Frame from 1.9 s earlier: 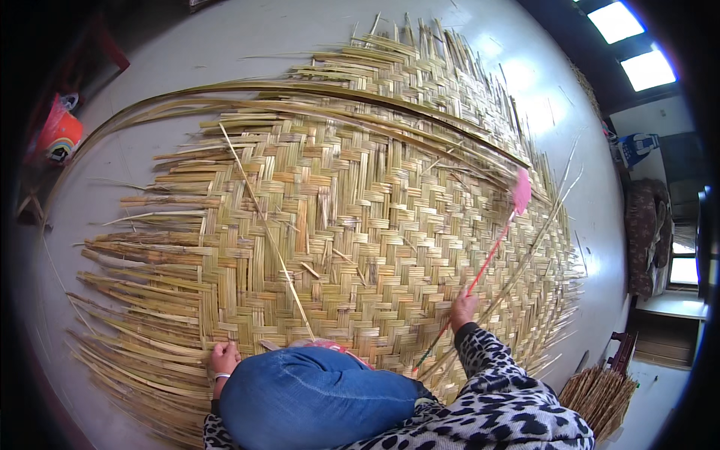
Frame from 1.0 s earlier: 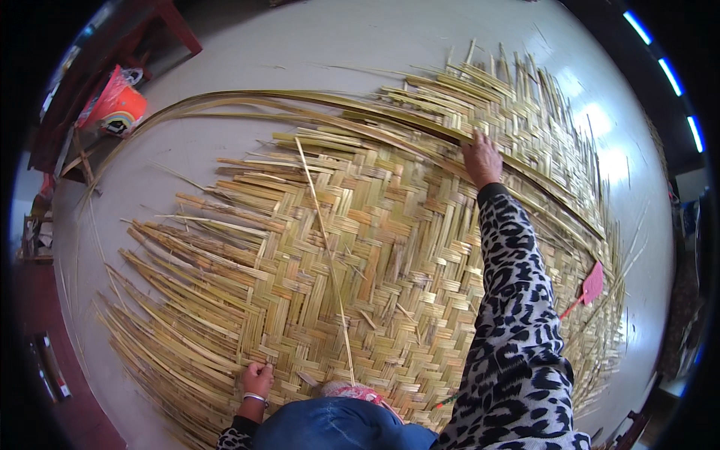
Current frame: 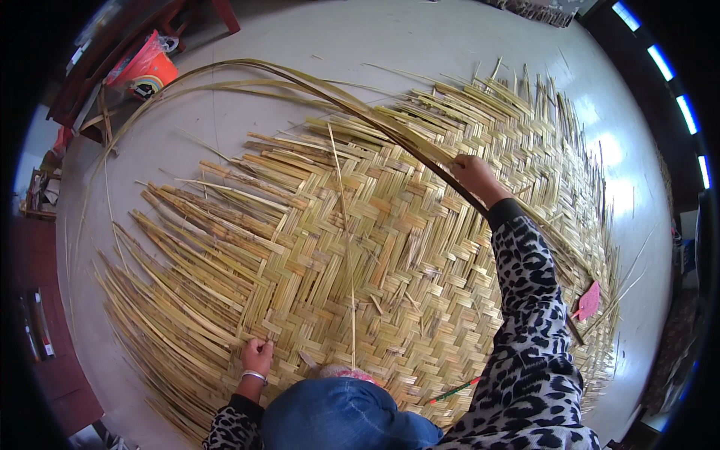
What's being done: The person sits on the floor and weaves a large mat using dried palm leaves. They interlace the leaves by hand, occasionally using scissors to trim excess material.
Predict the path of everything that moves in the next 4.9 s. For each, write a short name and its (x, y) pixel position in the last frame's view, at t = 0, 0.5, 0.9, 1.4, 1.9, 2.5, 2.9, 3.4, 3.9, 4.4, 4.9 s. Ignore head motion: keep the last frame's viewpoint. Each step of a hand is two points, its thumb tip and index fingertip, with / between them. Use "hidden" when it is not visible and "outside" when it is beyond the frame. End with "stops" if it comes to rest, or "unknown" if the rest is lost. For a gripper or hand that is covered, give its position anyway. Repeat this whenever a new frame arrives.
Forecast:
bunch of long dried leaf strips: (377, 120) (240, 105) stops
long dried leaf strip: (428, 148) (211, 246) (150, 330) outside outside (181, 367) (180, 349) (180, 361) (175, 355) (187, 377) (186, 382)
left hand: (270, 342)/(266, 348) (216, 286)/(240, 278) (130, 291)/(133, 301) unknown
right hand: (450, 162)/(455, 170) (338, 308)/(342, 303) (329, 385)/(326, 377) (281, 413)/(272, 403) (236, 414)/(233, 400) (171, 342)/(158, 344) (210, 320)/(211, 313) (202, 323)/(210, 313) (201, 319)/(207, 312) (172, 323)/(186, 335) (172, 345)/(183, 350)

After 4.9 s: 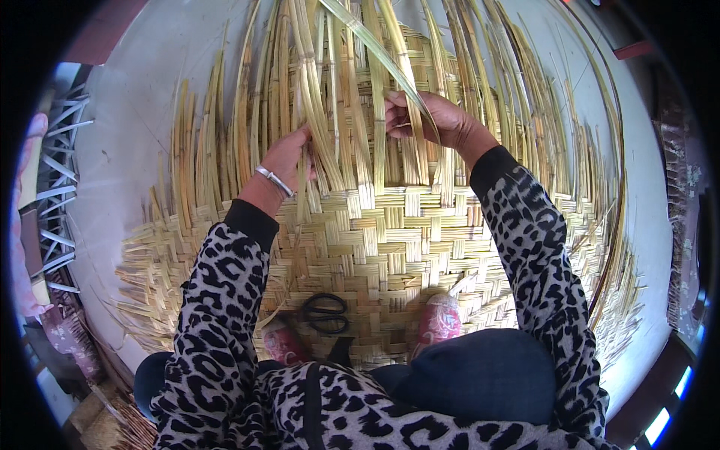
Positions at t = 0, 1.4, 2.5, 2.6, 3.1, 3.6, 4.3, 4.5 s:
long dried leaf strip: (302, 126) (426, 158) (394, 177) (397, 176) (447, 175) (472, 166) (436, 154) (481, 150)
left hand: (316, 124)/(327, 131) (302, 164)/(290, 168) (314, 184)/(298, 186) (313, 183)/(298, 183) (395, 184)/(391, 172) (463, 175)/(441, 173) (448, 163)/(430, 169) (458, 175)/(438, 172)
right hand: (390, 92)/(386, 112) (507, 158)/(498, 157) (505, 173)/(500, 168) (504, 169)/(499, 165) (529, 176)/(521, 172) (554, 124)/(532, 124) (511, 85)/(502, 77) (542, 97)/(525, 88)

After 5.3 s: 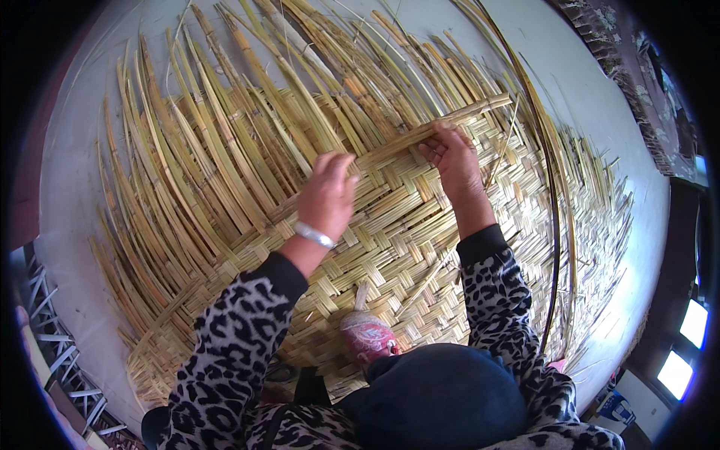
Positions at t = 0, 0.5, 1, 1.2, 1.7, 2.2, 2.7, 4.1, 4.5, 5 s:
long dried leaf strip: (377, 154) (380, 127) (350, 144) (351, 142) (345, 135) (367, 136) (402, 139) (394, 95) (431, 113) (426, 107)
left hand: (357, 177)/(351, 165) (382, 140)/(365, 149) (366, 141)/(357, 156) (367, 141)/(359, 157) (361, 137)/(354, 150) (373, 144)/(365, 151) (369, 151)/(367, 146) (411, 111)/(402, 122) (422, 126)/(414, 124) (421, 123)/(414, 125)
right hand: (442, 127)/(433, 127) (394, 88)/(388, 100) (358, 104)/(362, 92) (358, 109)/(361, 104) (363, 106)/(369, 105) (376, 101)/(367, 95) (443, 124)/(441, 117) (415, 87)/(419, 95) (470, 67)/(460, 66) (441, 78)/(447, 73)

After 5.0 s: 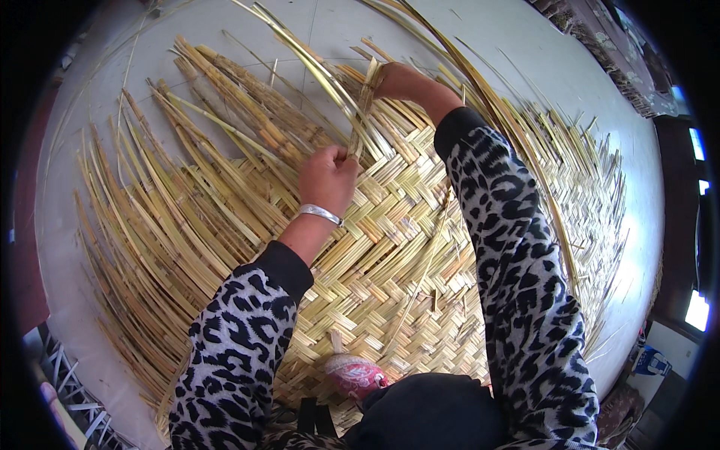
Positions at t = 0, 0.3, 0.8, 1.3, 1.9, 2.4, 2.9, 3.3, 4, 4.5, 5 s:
long dried leaf strip: (357, 137) (355, 137) (354, 137) (356, 135) (358, 139) (351, 137) (372, 137) (362, 154) (375, 158) stops
left hand: (354, 158)/(348, 161) (353, 158)/(347, 161) (352, 158)/(347, 159) (352, 158)/(349, 150) (356, 156)/(348, 152) (358, 154)/(345, 164) (363, 157)/(353, 158) (362, 171)/(350, 150) (377, 200)/(360, 164) (371, 201)/(363, 168) (362, 223)/(354, 188)
right hand: (371, 96)/(379, 86) (367, 91)/(377, 82) (379, 75)/(405, 61) (382, 73)/(388, 71) (389, 84)/(386, 78) (397, 74)/(394, 74) (419, 70)/(411, 70) (407, 96)/(411, 93) (411, 104)/(419, 88) (414, 105)/(431, 92) (383, 167)/(385, 138)

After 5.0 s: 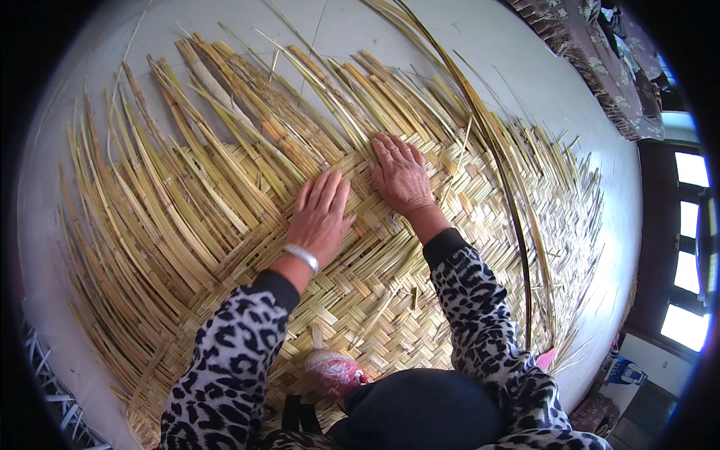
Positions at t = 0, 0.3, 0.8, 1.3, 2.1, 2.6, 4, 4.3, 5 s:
long dried leaf strip: (270, 228) (270, 228) (270, 228) (270, 228) (139, 373) (129, 438) (143, 374) (143, 374) (153, 345)
black scissors: hidden (251, 412) (251, 412) (251, 412) (245, 394) (182, 430) (242, 377) (268, 375) (268, 375)
shorter dried leaf strip: hidden hidden hidden hidden hidden hidden outside (197, 449) (210, 435)
left hand: (348, 219)/(344, 183) (213, 301)/(205, 279) (155, 390)/(151, 382) (152, 390)/(153, 382) (122, 411)/(122, 406) outside (206, 409)/(218, 408) (223, 395)/(229, 391) (140, 364)/(145, 357)
right hand: (373, 166)/(377, 138) (372, 166)/(379, 140) (336, 288)/(328, 256) (234, 399)/(232, 393) (254, 394)/(238, 385) (194, 441)/(182, 423) (243, 383)/(232, 366) (231, 365)/(226, 354) (166, 343)/(167, 333)

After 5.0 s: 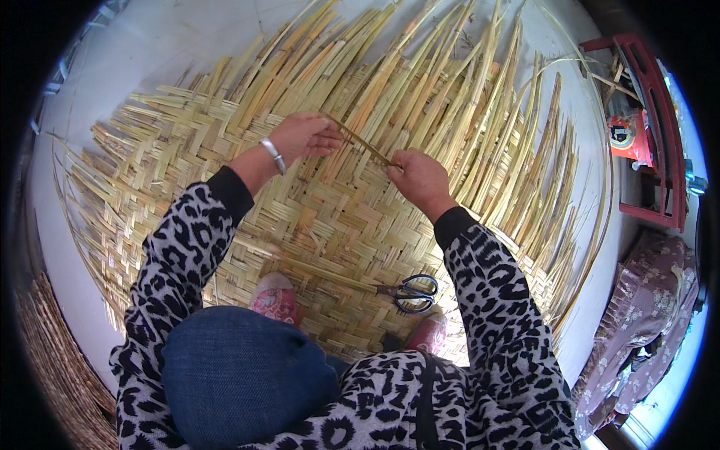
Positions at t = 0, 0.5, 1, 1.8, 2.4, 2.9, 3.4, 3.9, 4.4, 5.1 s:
long dried leaf strip: (360, 141) (418, 151) (414, 138) (423, 138) (418, 70) (324, 130) (280, 116) (313, 108) (351, 69) (344, 101)
left hand: (326, 119)/(336, 127) (356, 112)/(352, 100) (341, 119)/(335, 112) (401, 91)/(405, 109) (413, 73)/(420, 108) (324, 117)/(328, 110) (302, 123)/(307, 114) (289, 96)/(296, 95) (333, 105)/(318, 97) (341, 113)/(331, 105)
right hand: (391, 169)/(399, 167) (407, 159)/(415, 157) (410, 148)/(414, 153) (425, 143)/(412, 142) (421, 136)/(405, 142) (409, 158)/(403, 151) (404, 177)/(400, 173) (322, 125)/(334, 128) (337, 125)/(347, 128) (343, 121)/(347, 128)

